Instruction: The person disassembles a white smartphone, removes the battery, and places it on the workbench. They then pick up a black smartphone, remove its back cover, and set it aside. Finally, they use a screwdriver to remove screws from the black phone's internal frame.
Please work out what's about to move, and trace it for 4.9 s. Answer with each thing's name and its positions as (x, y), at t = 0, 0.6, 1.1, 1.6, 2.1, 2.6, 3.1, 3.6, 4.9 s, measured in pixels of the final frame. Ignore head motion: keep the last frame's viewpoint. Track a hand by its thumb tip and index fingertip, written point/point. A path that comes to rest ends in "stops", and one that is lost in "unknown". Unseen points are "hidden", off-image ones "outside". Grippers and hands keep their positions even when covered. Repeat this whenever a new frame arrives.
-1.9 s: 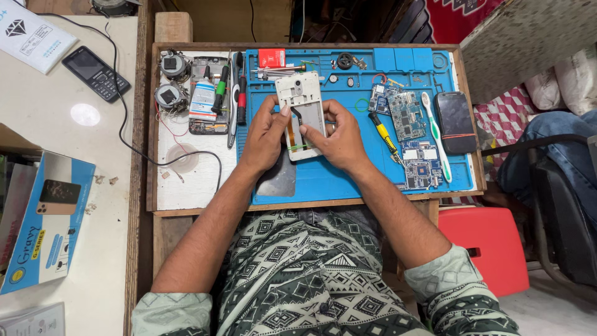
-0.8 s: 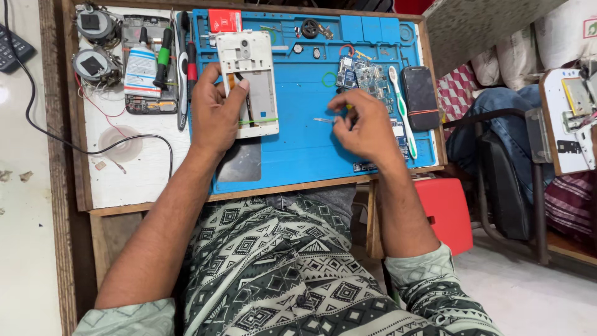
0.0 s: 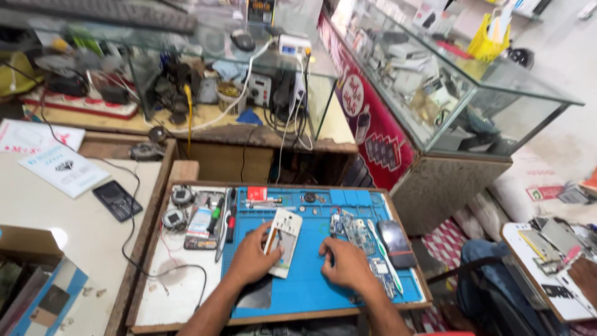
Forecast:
white smartphone with open back: (283, 243) (286, 237) (294, 228) (292, 227) (294, 234) (305, 237) (306, 236) (307, 238) (303, 241)
small thin metal blade: (325, 252) (319, 247) (318, 252) (324, 242) (319, 253) (307, 248) (300, 250) (307, 241) (304, 245)
left hand: (281, 248)/(272, 220) (282, 255)/(275, 209) (289, 247)/(283, 207) (279, 241)/(280, 213) (284, 250)/(282, 222) (291, 252)/(295, 224) (293, 249)/(297, 222) (294, 252)/(298, 224) (294, 246)/(295, 225)
right hand: (328, 259)/(325, 252) (324, 252)/(328, 250) (327, 257)/(326, 256) (331, 249)/(325, 241) (319, 251)/(317, 247) (312, 250)/(312, 245) (305, 254)/(307, 249) (310, 246)/(313, 242) (308, 250)/(311, 245)

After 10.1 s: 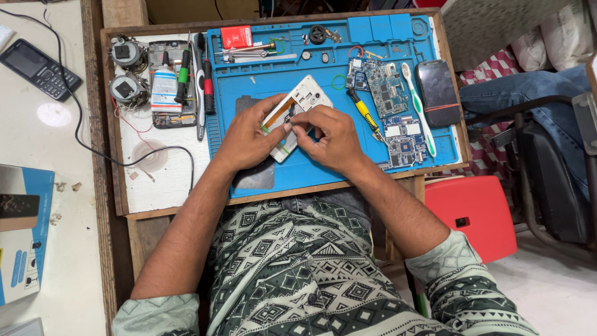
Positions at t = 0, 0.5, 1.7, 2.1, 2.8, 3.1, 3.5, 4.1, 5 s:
white smartphone with open back: (295, 118) (286, 109) (251, 76) (256, 87) (249, 85) (242, 84) stops
black smartphone with red rubber band: (438, 93) (438, 93) (438, 93) (428, 83) (408, 77) (314, 120) (303, 113) (297, 110) (297, 112)
left hand: (291, 128)/(287, 97) (285, 121)/(281, 89) (255, 101)/(229, 59) (258, 105)/(232, 63) (265, 114)/(231, 64) (297, 125)/(270, 73) (282, 114)/(270, 87) (274, 109)/(266, 87) (274, 109)/(265, 90)
right hand: (297, 131)/(296, 121) (293, 124)/(293, 115) (445, 79)/(451, 71) (409, 109)/(449, 85) (411, 101)/(401, 76) (327, 136)/(314, 118) (340, 102)/(308, 106) (337, 102)/(305, 107) (335, 104)/(303, 110)

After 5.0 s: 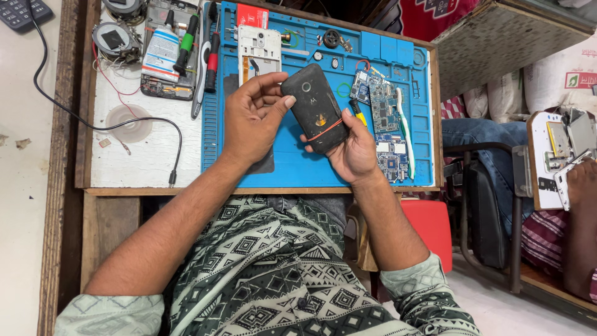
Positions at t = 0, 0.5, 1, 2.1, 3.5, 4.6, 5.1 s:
black smartphone with red rubber band: (315, 108) (317, 116) (314, 115) (320, 114) (302, 92) hidden hidden
left hand: (291, 101)/(286, 78) (291, 96)/(287, 83) (296, 104)/(290, 72) (289, 103)/(300, 99) (278, 116)/(277, 68) unknown
right hand: (348, 109)/(315, 108) (350, 113)/(322, 119) (341, 119)/(320, 133) (355, 119)/(326, 124) (331, 102)/(323, 111) (344, 122)/(340, 113) (348, 134)/(340, 127)

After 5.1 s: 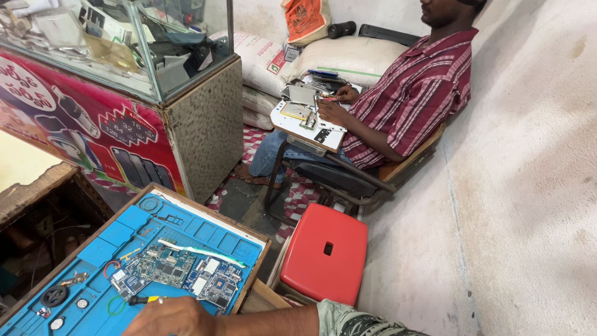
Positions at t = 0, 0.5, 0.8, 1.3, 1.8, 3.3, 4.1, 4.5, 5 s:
right hand: outside outside outside outside outside (139, 330)/(137, 325) outside (152, 330)/(153, 329) (149, 334)/(148, 328)

